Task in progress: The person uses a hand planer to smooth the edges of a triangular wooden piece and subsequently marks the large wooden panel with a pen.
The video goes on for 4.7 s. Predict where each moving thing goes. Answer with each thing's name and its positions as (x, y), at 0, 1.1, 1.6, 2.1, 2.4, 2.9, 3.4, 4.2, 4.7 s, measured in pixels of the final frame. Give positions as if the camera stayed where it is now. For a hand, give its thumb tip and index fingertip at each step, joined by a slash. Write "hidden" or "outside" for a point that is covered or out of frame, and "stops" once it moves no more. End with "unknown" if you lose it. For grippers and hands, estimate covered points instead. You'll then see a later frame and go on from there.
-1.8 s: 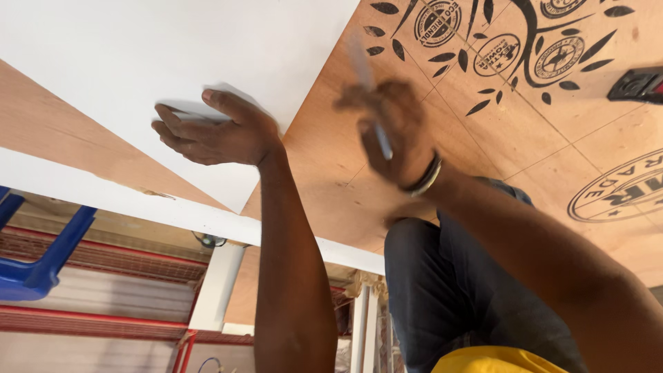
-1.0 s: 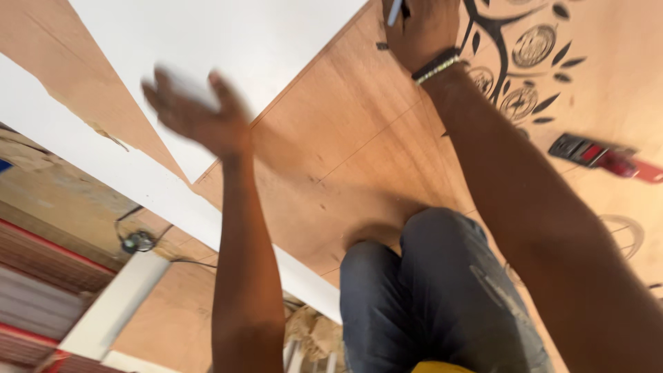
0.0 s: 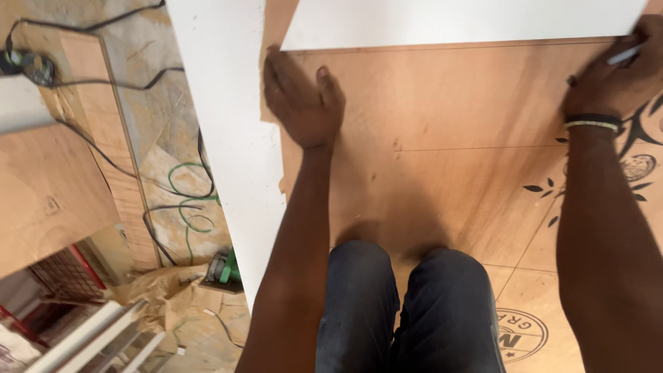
white triangular plywood piece: (456, 19) (443, 19) (401, 16) (386, 15) (443, 17) (354, 40) (424, 38) (463, 35) outside
gray-blue pen: (628, 53) outside (642, 47) (655, 44) outside (644, 50) (644, 57) outside outside
left hand: (322, 65)/(273, 45) (323, 61)/(281, 44) (329, 58)/(284, 44) (326, 58)/(279, 46) (324, 63)/(281, 47) (303, 64)/(280, 47) (294, 60)/(285, 54) (295, 60)/(284, 52) (287, 60)/(280, 49)
right hand: (636, 46)/(626, 34) (650, 42)/(644, 27) (638, 38)/(649, 36) unknown

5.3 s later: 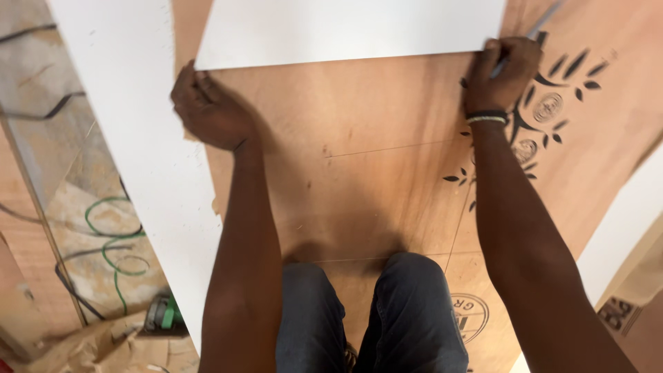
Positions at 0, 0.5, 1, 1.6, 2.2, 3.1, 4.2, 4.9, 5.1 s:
white triangular plywood piece: (357, 26) (360, 10) (357, 18) (356, 20) (375, 17) (373, 21) stops
gray-blue pen: (526, 38) (529, 40) (523, 44) (520, 45) (530, 47) (530, 46) (532, 38) (529, 50) (527, 52)
left hand: (198, 71)/(192, 65) (205, 72)/(200, 67) (207, 72)/(202, 67) (207, 72)/(201, 69) (210, 73)/(203, 66) (211, 75)/(207, 70) (213, 75)/(212, 70) (220, 74)/(214, 70) (219, 74)/(214, 70)
right hand: (494, 42)/(497, 52) (497, 35)/(501, 49) (492, 33)/(502, 46) (489, 32)/(498, 46) (501, 55)/(501, 60) (496, 46)/(500, 56) stops

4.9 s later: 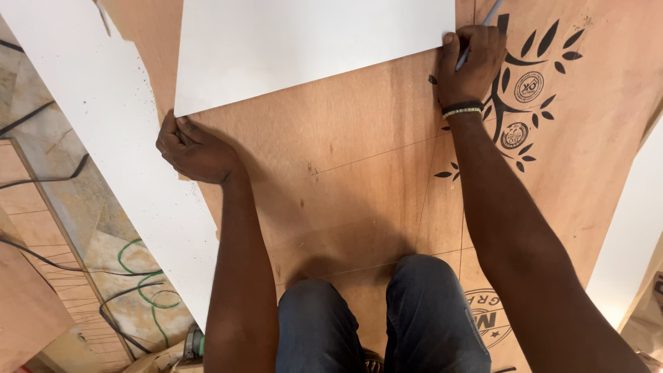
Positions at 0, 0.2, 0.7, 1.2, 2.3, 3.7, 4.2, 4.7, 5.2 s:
white triangular plywood piece: (311, 36) (310, 38) (313, 43) (315, 45) (318, 45) (311, 35) (312, 38) (317, 56) (325, 55)
gray-blue pen: (479, 33) (478, 36) (475, 38) (479, 37) (483, 33) (466, 41) (472, 38) (466, 51) (479, 38)
left hand: (178, 119)/(173, 115) (178, 118)/(173, 115) (175, 116)/(173, 112) (175, 114)/(174, 110) (180, 131)/(152, 122) (181, 133)/(163, 123) (181, 132)/(163, 123) (184, 132)/(163, 124) (189, 132)/(164, 123)
right hand: (450, 33)/(457, 42) (448, 33)/(457, 43) (444, 37)/(456, 45) (446, 36)/(457, 47) (464, 43)/(475, 19) (440, 42)/(467, 15) (449, 59)/(469, 18) (452, 62)/(468, 18) (453, 63)/(473, 23)

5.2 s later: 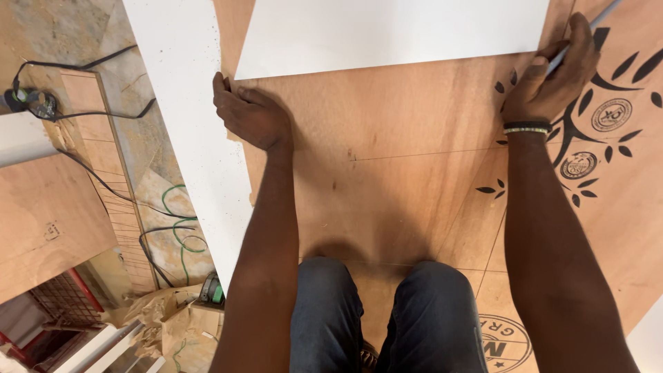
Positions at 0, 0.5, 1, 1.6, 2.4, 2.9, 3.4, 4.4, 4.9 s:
white triangular plywood piece: (394, 29) (392, 29) (389, 36) (330, 46) (330, 44) (340, 54) (496, 31) (479, 103) (433, 135)
gray-blue pen: (582, 36) (585, 37) (546, 101) (361, 92) (438, 102) (536, 57) (615, 93) outside hidden
left hand: (237, 89)/(216, 76) (237, 84)/(216, 71) (244, 89)/(221, 59) (249, 80)/(236, 41) (248, 80)/(235, 45) (274, 91)/(222, 76) (403, 167)/(370, 135) (366, 206)/(367, 210) (353, 253)/(364, 226)
right hand: (542, 62)/(578, 17) (543, 63)/(589, 18) (537, 84)/(543, 71) (356, 87)/(351, 75) (434, 95)/(431, 77) (528, 57)/(536, 42) (659, 38)/(642, 38) outside outside

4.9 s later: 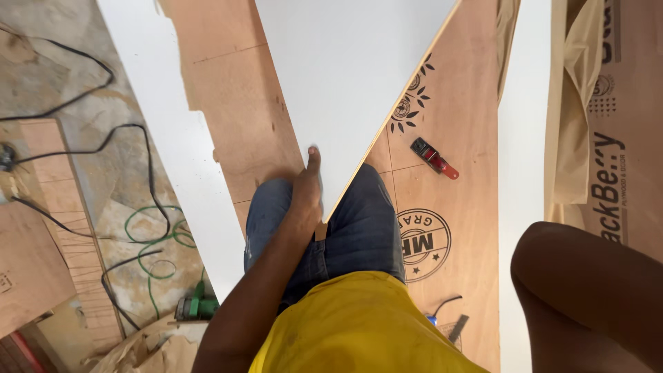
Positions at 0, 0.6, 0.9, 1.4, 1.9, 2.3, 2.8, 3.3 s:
white triangular plywood piece: (347, 67) (279, 88) (207, 102) (250, 143) (232, 146) (240, 137) (245, 151) (239, 153)
red and black hand planer: (434, 159) (434, 159) (434, 159) (434, 159) (406, 165) (345, 202) (277, 229) (193, 45)
left hand: (313, 149)/(322, 157) (311, 197)/(332, 191) (301, 202)/(310, 192) (178, 21)/(227, 9) (166, 6)/(214, 55) outside/(214, 13) outside/(222, 36) outside/(222, 30)
right hand: (573, 216)/(583, 195) (317, 221)/(338, 180) (277, 230)/(278, 200) (294, 252)/(306, 227) (397, 173)/(410, 172) (344, 220)/(342, 186) (277, 246)/(286, 225) (212, 94)/(218, 57)

